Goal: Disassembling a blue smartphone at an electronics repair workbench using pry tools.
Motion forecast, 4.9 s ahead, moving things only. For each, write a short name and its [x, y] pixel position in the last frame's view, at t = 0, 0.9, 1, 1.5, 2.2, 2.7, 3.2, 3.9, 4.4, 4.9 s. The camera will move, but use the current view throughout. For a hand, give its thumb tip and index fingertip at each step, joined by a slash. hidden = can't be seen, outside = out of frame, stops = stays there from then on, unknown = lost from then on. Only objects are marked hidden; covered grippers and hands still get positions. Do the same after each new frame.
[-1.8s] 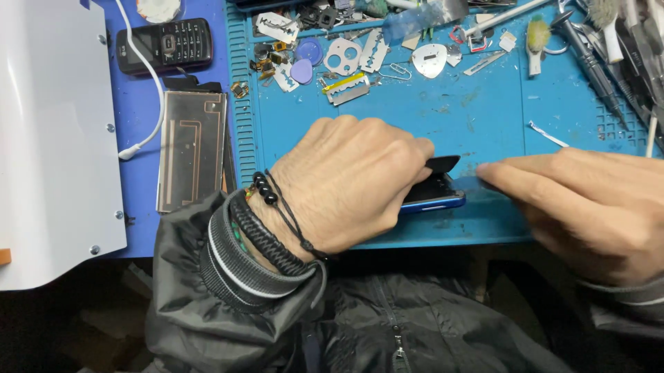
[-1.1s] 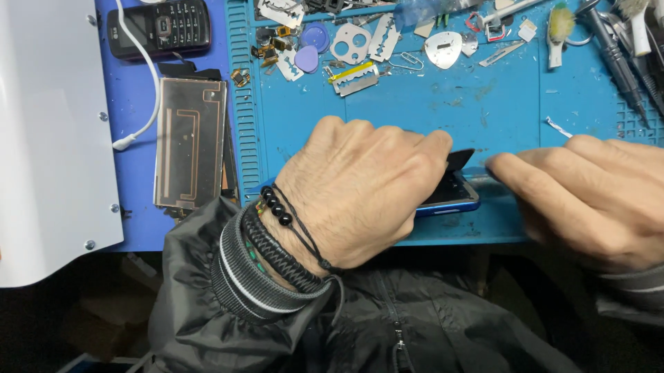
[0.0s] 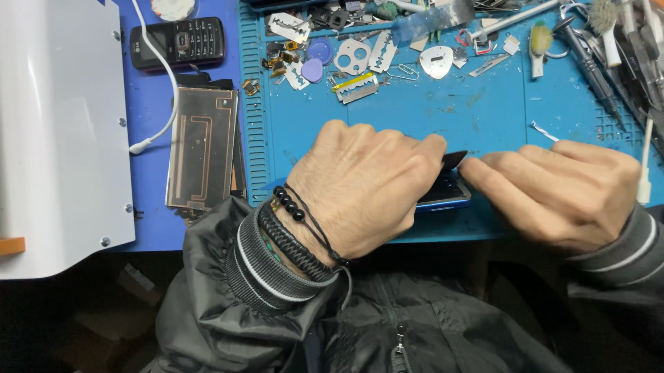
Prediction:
blue smartphone: [434, 190] [418, 185] [421, 182] [412, 194] [418, 193] [423, 195] [431, 202] [418, 197] [416, 194] [405, 189]
translucent blue plastic strip: [461, 169] [462, 167] [460, 160] hidden hidden hidden [552, 154] stops
thin metal pry tool: hidden hidden hidden hidden hidden hidden hidden hidden [600, 202] [546, 196]
left hand: [403, 167]/[401, 169] [411, 168]/[407, 168] [417, 165]/[413, 155] [397, 156]/[407, 112] [369, 163]/[413, 121] [404, 162]/[410, 133] [412, 176]/[415, 139] [400, 173]/[409, 135] [373, 170]/[408, 135] [364, 171]/[396, 131]
right hand: [483, 161]/[475, 158] [522, 203]/[497, 174] [519, 200]/[497, 169] [483, 191]/[468, 180] [477, 194]/[469, 183] [474, 190]/[471, 180] outside unknown

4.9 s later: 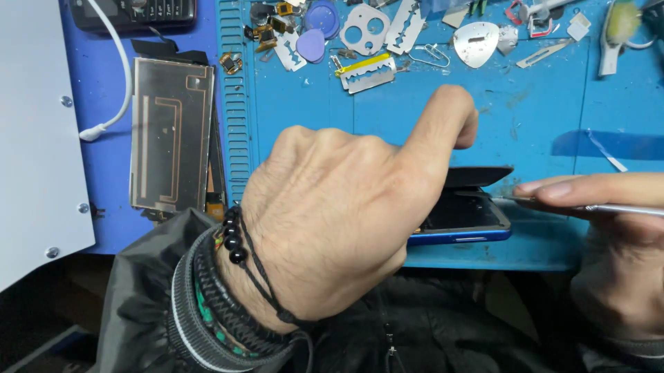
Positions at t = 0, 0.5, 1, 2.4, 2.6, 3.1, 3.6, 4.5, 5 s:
blue smartphone: [446, 209] [445, 204] [441, 202] [443, 204] [440, 209] [442, 208] [443, 211] [439, 218] [348, 195]
thin metal pry tool: [607, 208] [565, 210] [563, 213] [564, 209] [544, 210] [566, 216] [587, 211] [529, 245] [481, 293]
left hand: [386, 174]/[444, 122] [398, 157]/[437, 105] [394, 159]/[429, 76] [390, 158]/[432, 74] [389, 161]/[437, 102] [389, 155]/[438, 105] [374, 165]/[440, 110] [405, 181]/[431, 118] [451, 195]/[450, 164]
right hand: [536, 241]/[556, 191] [487, 259]/[517, 193] [591, 205]/[527, 196] [601, 213]/[547, 182] [565, 215]/[588, 196] [616, 230]/[621, 205] [531, 275]/[571, 204] [520, 262]/[513, 243] [472, 295]/[455, 247]

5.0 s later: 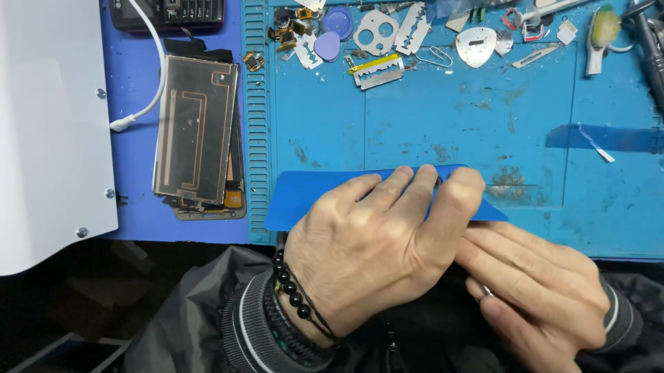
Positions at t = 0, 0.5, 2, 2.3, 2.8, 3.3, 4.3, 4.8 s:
blue smartphone: [363, 197] [368, 198] [397, 194] [402, 198] [394, 198] [395, 202] stops
thin metal pry tool: [488, 292] [475, 280] [513, 295] [512, 300] [498, 296] [495, 288] [490, 288] [473, 288]
left hand: [458, 197]/[456, 168] [465, 208]/[462, 189] [452, 195]/[450, 187] [448, 188]/[450, 194] [450, 192]/[461, 175] [461, 183]/[500, 142] [455, 187]/[482, 144] [458, 186]/[478, 154]
right hand: [479, 295]/[462, 249] [474, 277]/[469, 252] [496, 272]/[495, 252] [496, 282]/[491, 252] [487, 271]/[484, 258] [487, 279]/[497, 303] [484, 283]/[495, 265] [470, 273]/[475, 298]

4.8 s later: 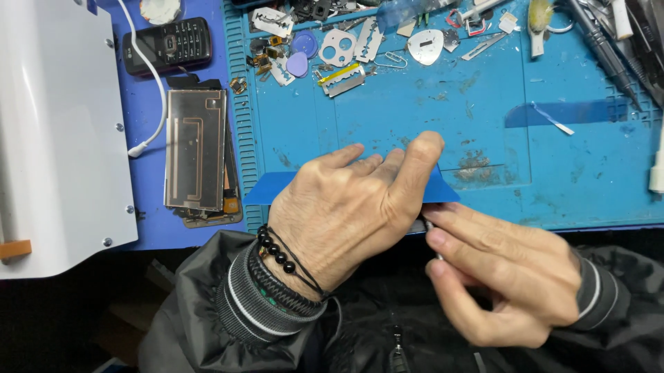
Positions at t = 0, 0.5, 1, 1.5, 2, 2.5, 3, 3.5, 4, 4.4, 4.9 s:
blue smartphone: [351, 189] [349, 190] [349, 189] [350, 192] [350, 192] [351, 192] [352, 194] [343, 192] [337, 207] [344, 203] [350, 207]
thin metal pry tool: [444, 263] [446, 265] [468, 275] [431, 251] [445, 263] [453, 273] [430, 265] [445, 239] [481, 237] [470, 234] [488, 250]
left hand: [409, 165]/[416, 132] [408, 165]/[417, 143] [412, 172]/[428, 129] [408, 169]/[419, 131] [412, 176]/[419, 133] [415, 177]/[419, 137] [418, 181]/[420, 138] [420, 176]/[427, 139] [401, 191]/[416, 143] [412, 194]/[421, 158] [422, 187]/[433, 151]
right hand: [442, 250]/[446, 272] [449, 254]/[444, 231] [464, 270]/[463, 252] [432, 239]/[428, 227] [447, 257]/[441, 237] [454, 271]/[448, 244] [431, 258]/[427, 240] [449, 240]/[448, 218] [478, 249]/[482, 230] [463, 244]/[467, 219] [472, 253]/[475, 254]

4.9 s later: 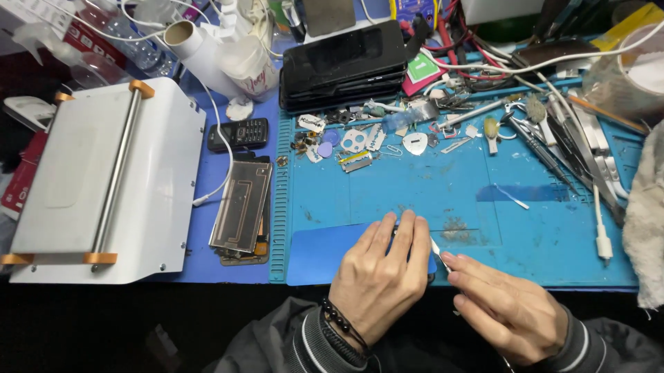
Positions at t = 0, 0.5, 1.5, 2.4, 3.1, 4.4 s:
thin metal pry tool: [469, 303] [470, 294] [455, 288] [451, 277] [450, 278] [466, 287]
right hand: [458, 308]/[457, 304] [458, 297]/[458, 297] [453, 291]/[453, 266] [452, 284]/[447, 264] [454, 282]/[449, 260] [454, 275]/[453, 263]

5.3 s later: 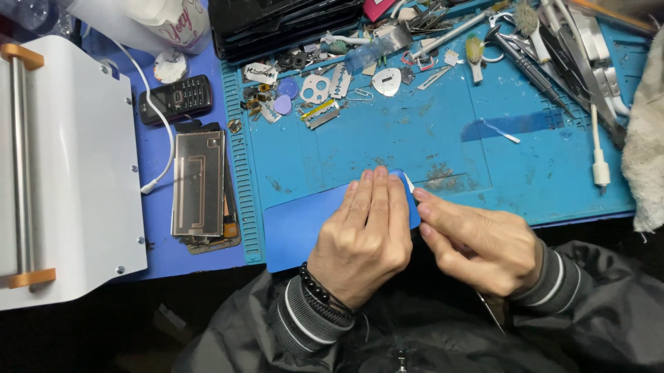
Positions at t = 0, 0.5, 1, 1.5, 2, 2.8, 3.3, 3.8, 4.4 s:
blue smartphone: [338, 221] [338, 220] [327, 224] [326, 212] [328, 218] [345, 221] stops
translucent blue plastic strip: [510, 124] [510, 124] [510, 124] [510, 124] [473, 133] [494, 156] [498, 144] [444, 206] [432, 205]
thin metal pry tool: [451, 249] [455, 255] [526, 254] [473, 172] [462, 180] stops
left hand: [391, 200]/[390, 173] [391, 201]/[390, 172] [388, 208]/[384, 180] [389, 198]/[385, 180] [384, 207]/[382, 177] [373, 203]/[373, 179] [378, 209]/[385, 175] [379, 199]/[379, 177] [379, 199]/[377, 180]
right hand: [432, 223]/[432, 224] [435, 221]/[435, 219] [502, 203]/[510, 209] [511, 179]/[492, 153] [529, 173]/[493, 120] [534, 153]/[509, 132] [519, 154]/[521, 160] [470, 213]/[471, 202] [466, 216]/[456, 205]

